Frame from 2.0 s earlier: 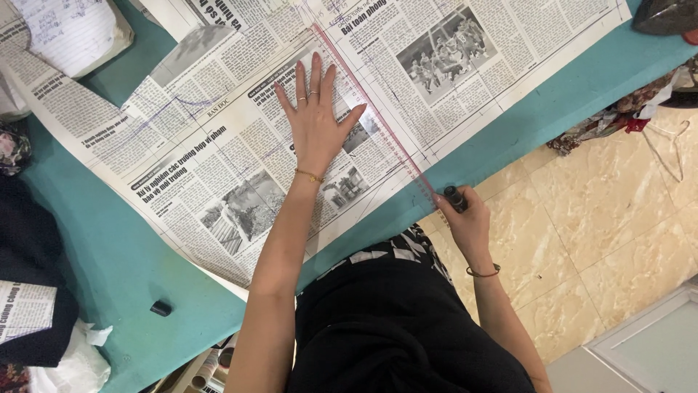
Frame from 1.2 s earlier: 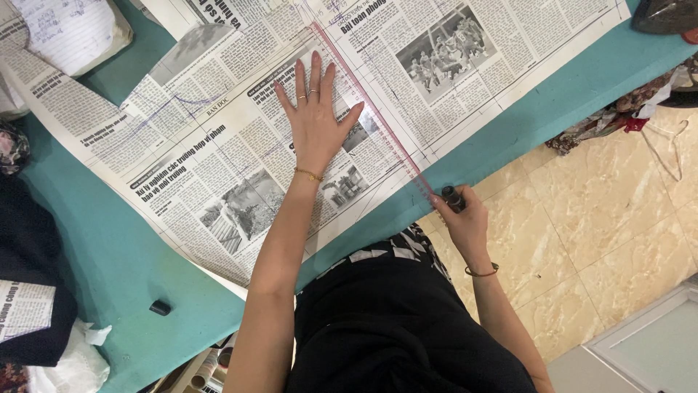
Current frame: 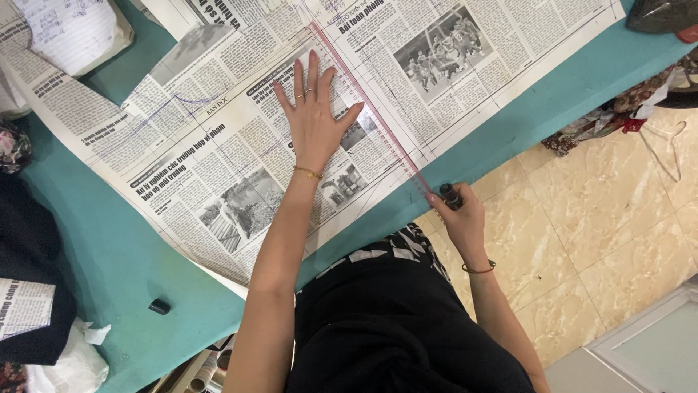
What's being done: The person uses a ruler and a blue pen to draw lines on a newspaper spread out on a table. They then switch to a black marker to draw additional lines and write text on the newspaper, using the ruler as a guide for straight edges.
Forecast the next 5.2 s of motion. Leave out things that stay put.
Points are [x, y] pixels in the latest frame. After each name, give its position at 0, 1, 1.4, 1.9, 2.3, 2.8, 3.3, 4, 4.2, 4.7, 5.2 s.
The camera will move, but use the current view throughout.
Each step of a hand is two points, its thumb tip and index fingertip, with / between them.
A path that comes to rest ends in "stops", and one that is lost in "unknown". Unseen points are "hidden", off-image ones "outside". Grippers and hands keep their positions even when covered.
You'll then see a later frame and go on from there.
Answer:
left hand: [364, 104]/[331, 67] [360, 110]/[342, 83] [359, 114]/[342, 84] [362, 117]/[344, 88] [362, 118]/[344, 86] [365, 120]/[349, 94] [364, 119]/[354, 103] [363, 116]/[347, 91] stops

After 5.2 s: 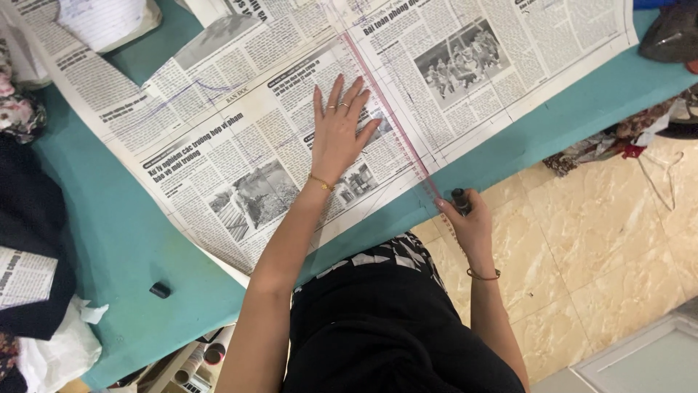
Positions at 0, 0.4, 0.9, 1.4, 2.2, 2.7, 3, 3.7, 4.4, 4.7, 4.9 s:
clear ruler with red markings: [422, 180] [421, 179] [422, 180] [425, 179] [424, 180] [425, 180] [424, 183] [431, 179] [435, 170] [433, 165] [431, 164]
black marker: [461, 202] [461, 202] [461, 201] [462, 203] [463, 203] [464, 201] [465, 202] [466, 196] [525, 148] [488, 119] [480, 109]
right hand: [438, 200]/[455, 207] [438, 200]/[454, 208] [438, 200]/[455, 208] [439, 201]/[456, 210] [438, 202]/[455, 210] [439, 201]/[456, 210] [439, 201]/[455, 206] [443, 198]/[460, 203] [498, 142]/[492, 144] [502, 105]/[476, 109] [499, 101]/[473, 100]

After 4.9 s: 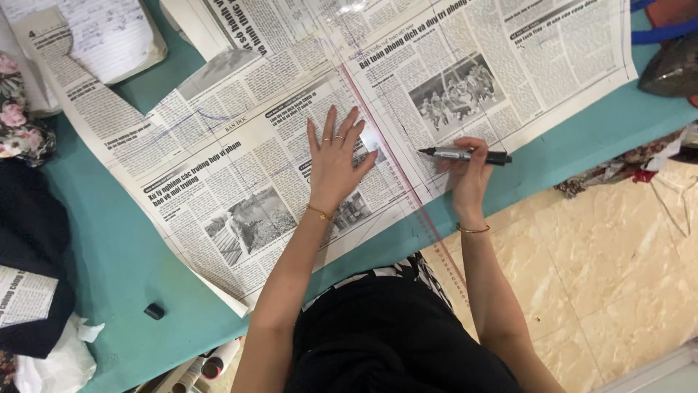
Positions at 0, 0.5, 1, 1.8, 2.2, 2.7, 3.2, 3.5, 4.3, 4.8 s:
clear ruler with red markings: [413, 209] [413, 206] [413, 208] [414, 204] [389, 176] stops
black marker: [466, 155] [468, 157] [472, 156] [472, 151] [449, 126] [302, 67] [278, 54] stops
left hand: [375, 151]/[361, 125] [377, 151]/[362, 124] [385, 162]/[362, 129] [384, 163]/[372, 146] [383, 159]/[369, 139] [382, 163]/[381, 133] [383, 158]/[372, 127] stops
right hand: [483, 149]/[459, 145] [489, 155]/[464, 148] [497, 151]/[467, 146] [498, 146]/[468, 141] [439, 120]/[442, 116] [286, 73]/[285, 60] [256, 60]/[266, 57] stops

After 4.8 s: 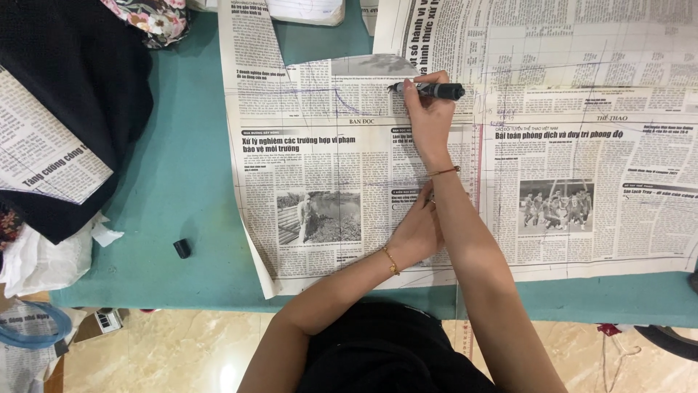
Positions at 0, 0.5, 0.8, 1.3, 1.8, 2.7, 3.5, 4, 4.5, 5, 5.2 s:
black marker: [426, 90] [431, 91] [440, 93] [433, 84] [424, 84] [434, 89] [439, 91] [439, 95] [442, 98] [520, 202] [532, 254]
right hand: [406, 83]/[416, 86] [413, 83]/[421, 88] [420, 83]/[428, 88] [413, 75]/[422, 79] [403, 77]/[413, 79] [414, 82]/[421, 88] [417, 83]/[425, 89] [419, 87]/[426, 95] [422, 94]/[428, 99] [504, 193]/[513, 179] [521, 243]/[532, 234]

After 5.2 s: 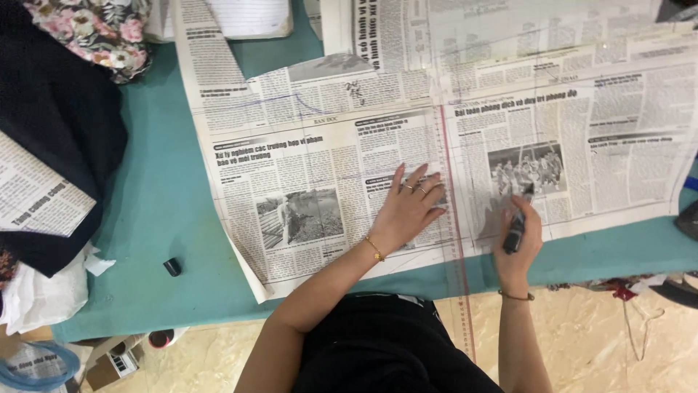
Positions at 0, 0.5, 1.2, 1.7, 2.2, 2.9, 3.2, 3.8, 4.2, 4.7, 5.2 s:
black marker: [519, 219] [515, 242] [511, 239] stops
right hand: [508, 210]/[516, 199] [502, 235]/[515, 227] [498, 234]/[510, 223] stops

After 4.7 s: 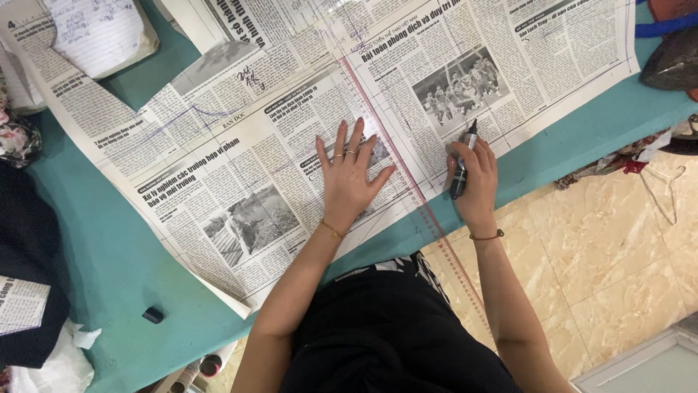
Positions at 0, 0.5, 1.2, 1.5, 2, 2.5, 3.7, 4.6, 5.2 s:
black marker: [465, 159] [466, 160] [466, 160] [466, 160] [465, 160] [465, 159] [463, 160] [464, 162] [459, 193]
right hand: [451, 159]/[456, 144] [454, 160]/[458, 147] [453, 159]/[457, 146] [454, 160]/[457, 147] [454, 159]/[456, 146] [452, 159]/[455, 145] [451, 161]/[454, 146] [451, 162]/[456, 147] [441, 185]/[450, 185]

